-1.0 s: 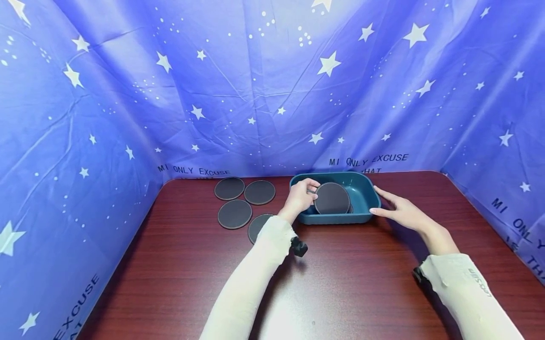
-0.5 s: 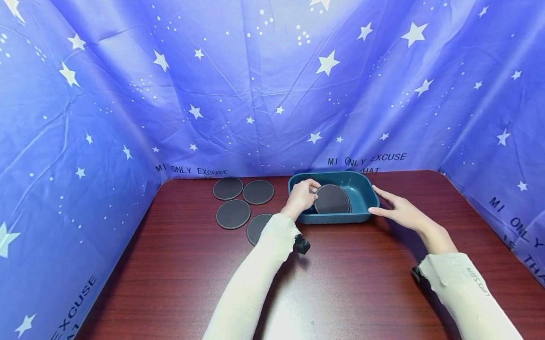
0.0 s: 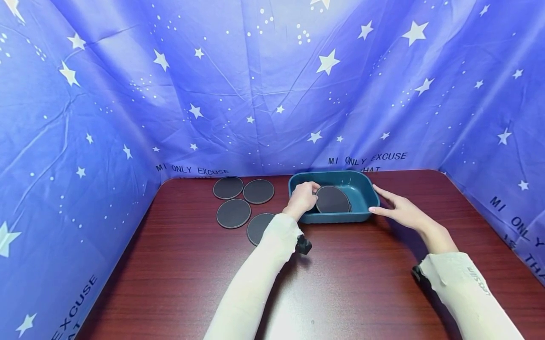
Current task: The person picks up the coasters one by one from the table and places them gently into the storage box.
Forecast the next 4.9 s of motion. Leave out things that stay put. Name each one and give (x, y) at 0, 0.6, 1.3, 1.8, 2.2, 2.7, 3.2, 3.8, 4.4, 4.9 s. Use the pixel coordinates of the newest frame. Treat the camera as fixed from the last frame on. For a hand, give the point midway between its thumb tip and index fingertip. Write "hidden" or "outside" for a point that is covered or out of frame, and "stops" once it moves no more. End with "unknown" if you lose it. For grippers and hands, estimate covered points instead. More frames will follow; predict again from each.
left hand: (323, 192) (325, 194) (327, 194) (328, 192) (329, 192) (326, 191) (319, 191) (304, 189) (278, 189) (252, 195)

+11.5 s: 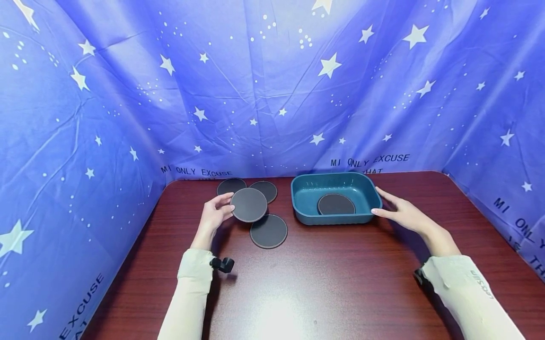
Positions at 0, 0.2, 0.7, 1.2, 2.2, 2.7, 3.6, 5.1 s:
round black coaster: (249, 205) (251, 204) (257, 201) (265, 198) (287, 195) (298, 195) (319, 193) (335, 199)
left hand: (236, 201) (240, 199) (244, 197) (253, 194) (275, 189) (287, 188) (309, 185) (328, 191)

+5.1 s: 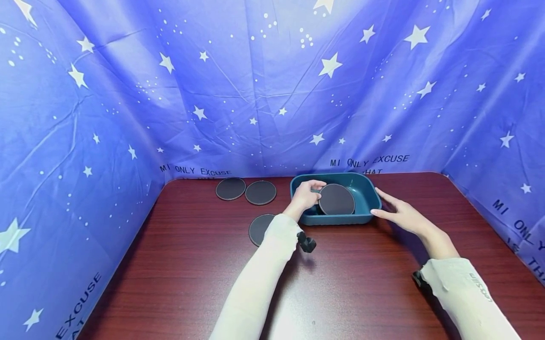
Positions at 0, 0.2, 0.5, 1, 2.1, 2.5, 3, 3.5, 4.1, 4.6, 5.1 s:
left hand: (328, 191) (328, 192) (328, 192) (329, 194) (331, 196) (332, 194) (333, 190) (333, 186) (326, 186) (314, 191) (296, 194)

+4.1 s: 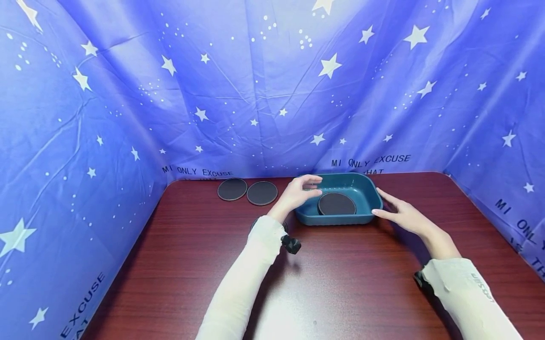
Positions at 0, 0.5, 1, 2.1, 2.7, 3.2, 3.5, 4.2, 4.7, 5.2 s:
left hand: (326, 186) (315, 191) (296, 194) (268, 207) (264, 214) (262, 217) (261, 217) (259, 219) (259, 221) (261, 223)

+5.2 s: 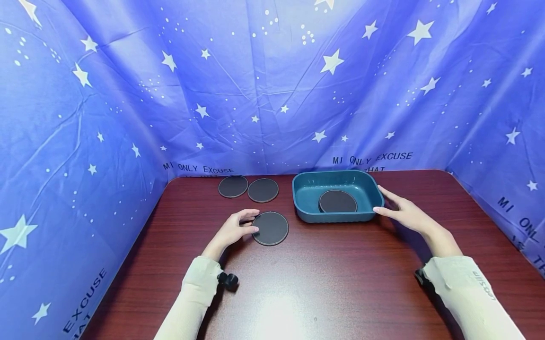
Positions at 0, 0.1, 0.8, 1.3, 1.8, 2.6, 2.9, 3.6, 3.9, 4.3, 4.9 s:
round black coaster: (270, 229) (270, 229) (270, 229) (271, 229) (272, 227) (269, 225) (269, 225) (269, 215) (269, 210) (272, 203) (285, 195)
left hand: (262, 221) (262, 221) (265, 229) (268, 230) (272, 228) (260, 219) (258, 217) (257, 207) (257, 203) (261, 195) (274, 188)

